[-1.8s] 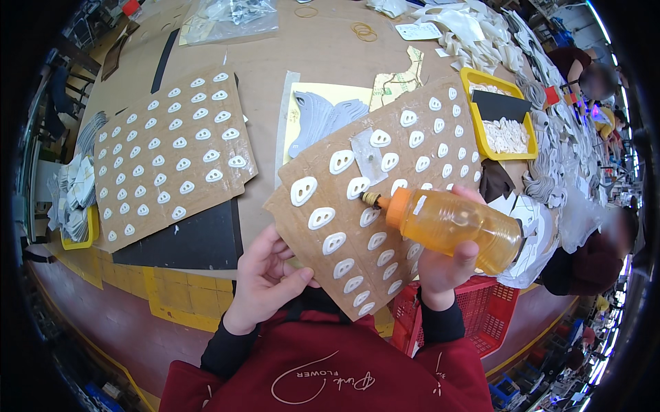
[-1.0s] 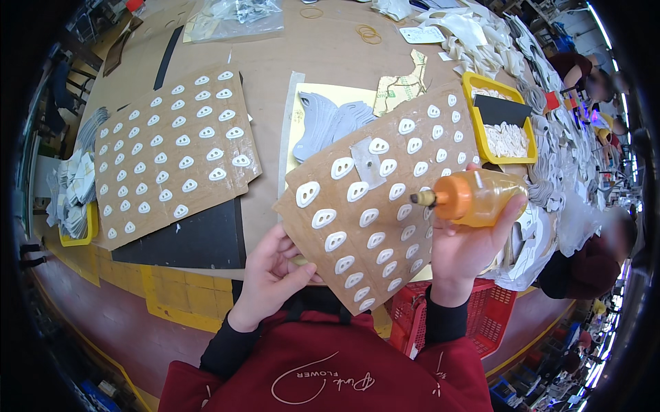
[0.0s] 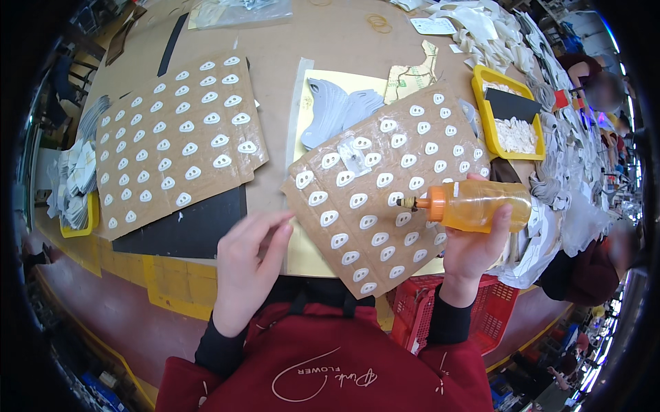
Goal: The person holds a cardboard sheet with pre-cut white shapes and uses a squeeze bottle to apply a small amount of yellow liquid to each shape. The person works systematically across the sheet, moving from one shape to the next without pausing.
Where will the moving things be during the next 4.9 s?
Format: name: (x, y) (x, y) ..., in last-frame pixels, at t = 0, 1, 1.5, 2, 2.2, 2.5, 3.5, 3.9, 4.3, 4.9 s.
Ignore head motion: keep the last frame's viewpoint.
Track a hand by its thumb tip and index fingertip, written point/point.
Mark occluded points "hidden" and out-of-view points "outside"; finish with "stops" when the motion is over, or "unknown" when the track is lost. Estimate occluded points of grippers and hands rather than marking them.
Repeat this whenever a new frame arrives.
squeeze bottle of yellow liquid with orange cap: (477, 206) (474, 221) (476, 219) (488, 208) (469, 194) (463, 190) (452, 184) (466, 191) (473, 199) (451, 247)
cardboard sheet with white shapes and gray tape patch: (383, 188) (383, 188) (383, 188) (383, 188) (383, 188) (384, 190) (384, 186) (391, 189) stops
left hand: (286, 227)/(289, 218) (337, 184)/(337, 178) (338, 176)/(340, 161) (291, 198)/(279, 162) (295, 208)/(294, 165) (302, 207)/(295, 155) (302, 217)/(289, 160) (307, 230)/(285, 169) (310, 235)/(280, 170) (312, 236)/(287, 174)
right hand: (511, 208)/(480, 177) (506, 223)/(481, 197) (508, 219)/(479, 193) (522, 211)/(496, 181) (506, 194)/(475, 165) (498, 189)/(468, 161) (477, 179)/(455, 156) (495, 198)/(476, 155) (495, 217)/(483, 157) (400, 292)/(453, 195)

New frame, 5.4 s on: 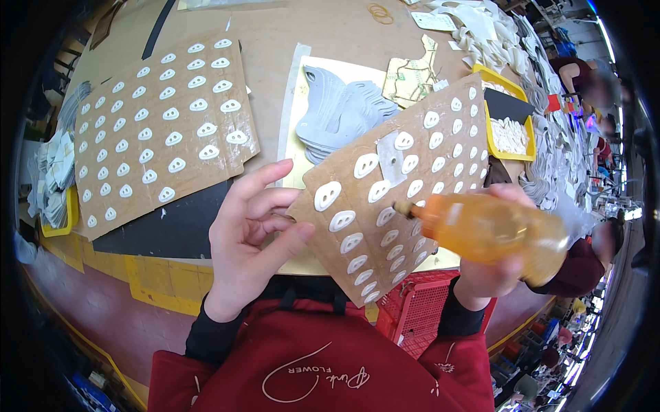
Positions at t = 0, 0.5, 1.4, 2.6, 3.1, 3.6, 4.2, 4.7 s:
squeeze bottle of yellow liquid with orange cap: (490, 232) (484, 220) (473, 209) (452, 260) (443, 279) (486, 223) (489, 203) (472, 206)
left hand: (306, 231)/(284, 168) (297, 237)/(292, 192) (301, 246)/(299, 202) (305, 255)/(301, 210) (308, 259)/(306, 216) (308, 259)/(306, 215) (308, 260)/(307, 216) (304, 255)/(301, 213)
right hand: (517, 268)/(507, 186) (517, 248)/(495, 177) (500, 233)/(481, 170) (424, 316)/(459, 222) (389, 322)/(462, 248) (505, 259)/(494, 177) (525, 223)/(499, 162) (512, 227)/(483, 161)

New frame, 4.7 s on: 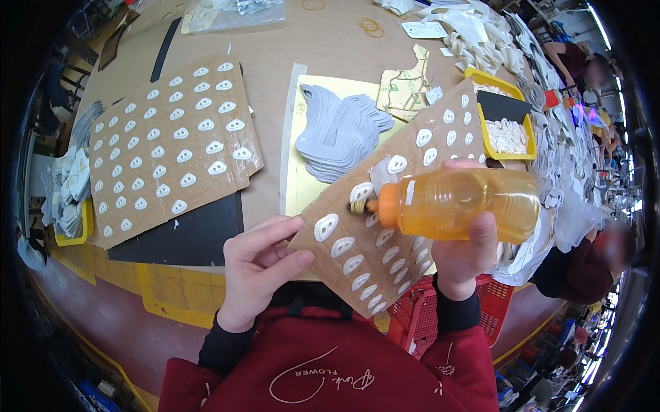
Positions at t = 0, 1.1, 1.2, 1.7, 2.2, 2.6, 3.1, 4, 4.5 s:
squeeze bottle of yellow liquid with orange cap: (458, 205) (423, 123) (422, 123) (410, 121) (450, 121) (504, 177) (461, 178) (398, 142) (529, 182)
cardboard sheet with white shapes and gray tape patch: (392, 201) (365, 190) (364, 190) (364, 189) (362, 187) (365, 185) (367, 187) (362, 185) (367, 183)
left hand: (305, 259)/(301, 219) (271, 222)/(272, 188) (272, 222)/(272, 187) (273, 222)/(276, 187) (270, 214)/(275, 182) (270, 206)/(271, 174) (277, 223)/(275, 175) (283, 225)/(286, 181) (278, 214)/(280, 176)
right hand: (496, 221)/(469, 161) (441, 101)/(427, 103) (439, 100)/(425, 103) (426, 97)/(414, 100) (494, 97)/(445, 91) (554, 174)/(510, 138) (490, 195)/(465, 122) (379, 153)/(390, 107) (570, 164)/(520, 133)

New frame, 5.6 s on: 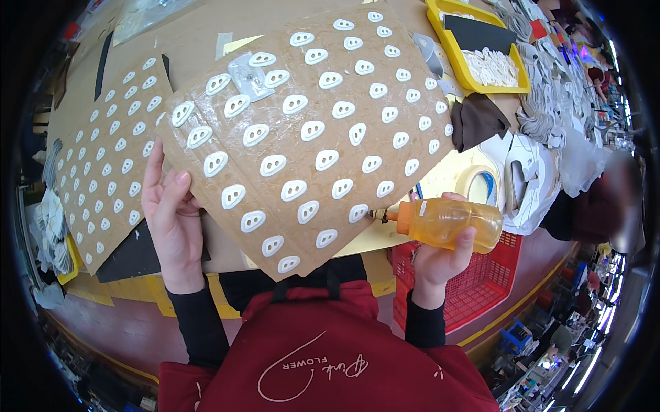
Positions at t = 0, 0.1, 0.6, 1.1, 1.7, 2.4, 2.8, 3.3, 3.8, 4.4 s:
squeeze bottle of yellow liquid with orange cap: (448, 224) (448, 224) (442, 227) (433, 244) (463, 225) (442, 224) (442, 219) (434, 212) (475, 201) (437, 185)
left hand: (184, 171)/(165, 140) (183, 171)/(164, 139) (183, 171)/(164, 140) (183, 173)/(164, 141) (183, 172)/(165, 140) (183, 171)/(165, 140) (184, 173)/(166, 141) (185, 170)/(169, 137) (207, 190)/(181, 130) (211, 194)/(181, 129)
right hand: (471, 231)/(460, 198) (473, 231)/(460, 198) (466, 235)/(454, 203) (449, 259)/(450, 215) (495, 225)/(472, 197) (463, 229)/(455, 201) (467, 223)/(453, 192) (449, 221)/(442, 181) (517, 199)/(490, 168) (444, 187)/(447, 154)

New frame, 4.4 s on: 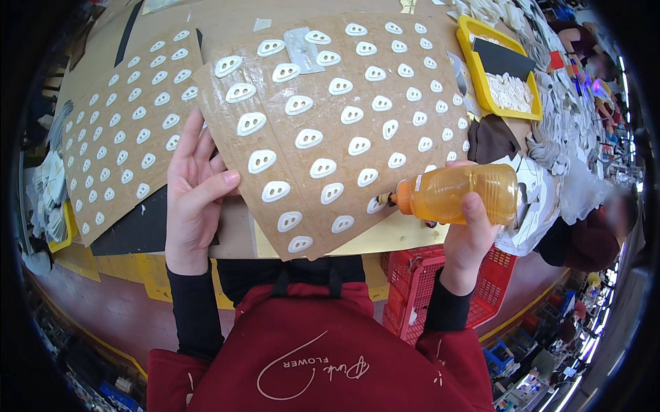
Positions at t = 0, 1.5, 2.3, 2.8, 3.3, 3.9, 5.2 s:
squeeze bottle of yellow liquid with orange cap: (456, 195) (516, 206) (445, 206) (438, 212) (462, 200) (449, 194) (435, 156)
cardboard sheet with white shapes and gray tape patch: (344, 119) (342, 115) (341, 116) (340, 116) (342, 116) (343, 116) (329, 116)
left hand: (238, 175)/(210, 105) (232, 162)/(208, 106) unknown
right hand: (463, 196)/(467, 167) (540, 210)/(511, 177) (465, 213)/(456, 178) (448, 228)/(448, 183) (497, 212)/(468, 176) (477, 198)/(455, 168) (422, 169)/(439, 119)

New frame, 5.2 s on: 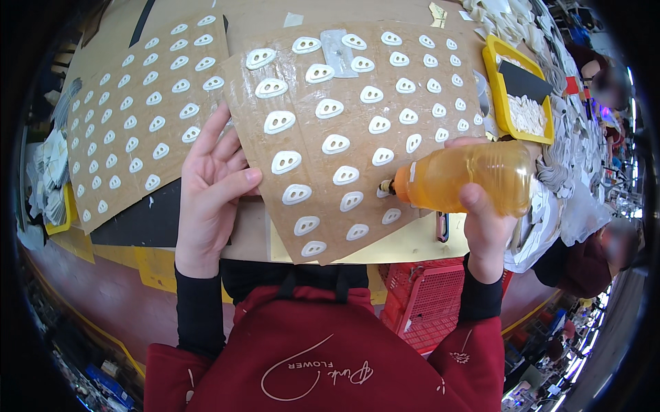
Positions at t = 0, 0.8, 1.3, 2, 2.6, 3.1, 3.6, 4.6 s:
squeeze bottle of yellow liquid with orange cap: (464, 179) (500, 205) (475, 189) (460, 180) (487, 173) (473, 168) (468, 163) (474, 160)
right hand: (452, 191)/(470, 143) (537, 211)/(519, 171) (494, 187)/(479, 166) (484, 179)/(465, 151) (519, 175)/(490, 144) (496, 167)/(476, 142) (485, 159)/(477, 139) (485, 154)/(485, 132)

